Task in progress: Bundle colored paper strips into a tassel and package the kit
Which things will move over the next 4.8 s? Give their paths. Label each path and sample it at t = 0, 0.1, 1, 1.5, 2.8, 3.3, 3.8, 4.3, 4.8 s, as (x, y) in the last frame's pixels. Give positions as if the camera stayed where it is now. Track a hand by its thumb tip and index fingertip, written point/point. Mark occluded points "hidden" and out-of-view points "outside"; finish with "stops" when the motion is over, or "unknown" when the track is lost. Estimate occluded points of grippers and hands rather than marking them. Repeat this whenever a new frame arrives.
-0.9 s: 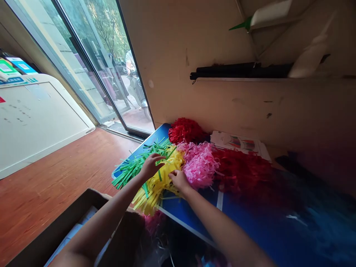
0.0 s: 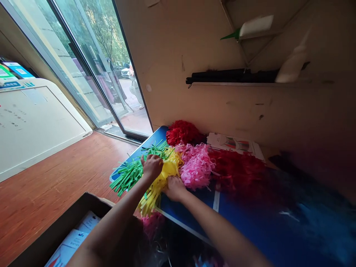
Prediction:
yellow fringed paper sheet (tassel): (162, 179) (160, 181) (243, 227) (236, 224) (236, 220) (248, 227) (243, 224) (237, 216) (240, 216)
pile of green fringed paper: (135, 168) (129, 169) (144, 167) stops
left hand: (161, 161)/(162, 161) (156, 150)/(156, 150) (232, 239)/(244, 237) (222, 231)/(226, 218) (225, 208)/(221, 214) (230, 219)/(231, 221) (228, 225)/(229, 223) (228, 212)/(225, 215) (230, 212)/(232, 216)
right hand: (162, 188)/(165, 178) (160, 191)/(164, 180) (337, 248)/(289, 217) (251, 246)/(241, 239) (246, 215)/(250, 221) (262, 218)/(266, 217) unknown

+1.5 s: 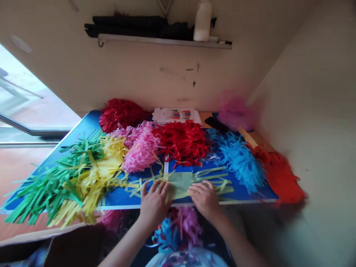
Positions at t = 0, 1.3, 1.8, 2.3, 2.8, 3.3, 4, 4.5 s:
yellow fringed paper sheet (tassel): (180, 185) (182, 180) (189, 182) (186, 182) (182, 177) stops
left hand: (170, 196)/(173, 184) (172, 176)/(170, 182) (176, 183)/(178, 183) (176, 188)/(177, 185) (174, 178)/(173, 182) (175, 177)/(178, 180) (173, 181)/(175, 183) (174, 177)/(171, 181)
right hand: (191, 194)/(184, 193) (189, 173)/(192, 176) (197, 170)/(201, 168) unknown

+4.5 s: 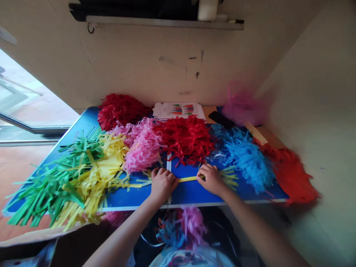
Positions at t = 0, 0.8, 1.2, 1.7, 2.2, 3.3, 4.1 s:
yellow fringed paper sheet (tassel): (187, 179) (185, 177) (188, 180) (189, 181) (189, 179) (192, 203) (159, 204)
left hand: (177, 177)/(174, 181) (182, 179)/(183, 182) (180, 182)/(181, 184) (178, 183)/(181, 185) (180, 180)/(180, 180) (189, 204)/(195, 203) (150, 187)/(151, 184)
right hand: (198, 175)/(199, 177) (189, 178)/(189, 179) (195, 179)/(196, 179) (198, 180)/(198, 181) (198, 177)/(199, 178) (196, 208)/(196, 210) (221, 161)/(218, 159)

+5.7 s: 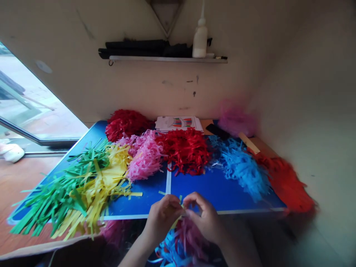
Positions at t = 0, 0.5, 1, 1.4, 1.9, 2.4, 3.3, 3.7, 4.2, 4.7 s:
yellow fringed paper sheet (tassel): (178, 217) (179, 212) (174, 207) (173, 205) (173, 213) (176, 206) (170, 216) (183, 224) (183, 253) (189, 234)
thin white ribbon: hidden hidden hidden hidden hidden hidden (228, 243) (207, 230) (229, 212) (198, 217)
left hand: (183, 209)/(179, 205) (181, 208)/(179, 204) (182, 211)/(183, 211) (183, 213)/(186, 213) (183, 214)/(185, 215) (186, 217)/(190, 220) (169, 212)/(166, 212) (195, 218)/(194, 221) (189, 216)/(185, 223) (186, 214)/(184, 213)
right hand: (187, 208)/(184, 203) (189, 209)/(187, 202) (190, 212)/(187, 209) (186, 212)/(185, 212) (191, 213)/(189, 215) (193, 215)/(190, 218) (215, 222)/(214, 223) (215, 232)/(215, 237) (277, 202)/(272, 197) (206, 210)/(201, 216)

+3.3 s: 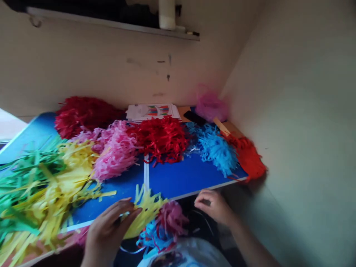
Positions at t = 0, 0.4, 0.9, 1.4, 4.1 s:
yellow fringed paper sheet (tassel): (144, 211) (153, 214) (158, 239) (164, 222) (151, 232)
thin white ribbon: (205, 219) (184, 212) (202, 190) (177, 202) hidden
left hand: (146, 206)/(142, 207) (171, 206)/(172, 209) (167, 205)/(165, 212) (164, 204)/(163, 203) (29, 168)/(47, 154)
right hand: (193, 203)/(193, 205) (193, 212)/(193, 217) (242, 176)/(238, 173) (182, 196)/(178, 203) unknown

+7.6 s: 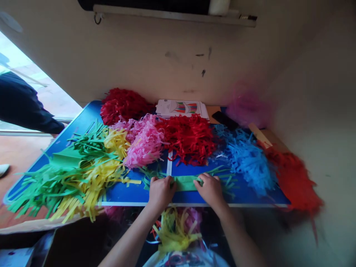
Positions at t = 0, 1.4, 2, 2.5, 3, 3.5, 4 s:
green fringed paper sheet: (185, 182) (183, 178) (184, 178) (182, 175) (182, 174) (183, 173) (185, 177)
left hand: (173, 182)/(171, 184) (173, 177)/(173, 176) (177, 180)/(180, 180) (172, 178)/(174, 180) (172, 175)/(174, 175) (178, 174)/(180, 176) (175, 178)/(175, 179)
right hand: (196, 180)/(198, 183) (194, 174)/(197, 175) (191, 175)/(191, 177) (193, 174)/(193, 176) (191, 171)/(193, 172) (187, 171)/(188, 172) (195, 176)/(197, 178)

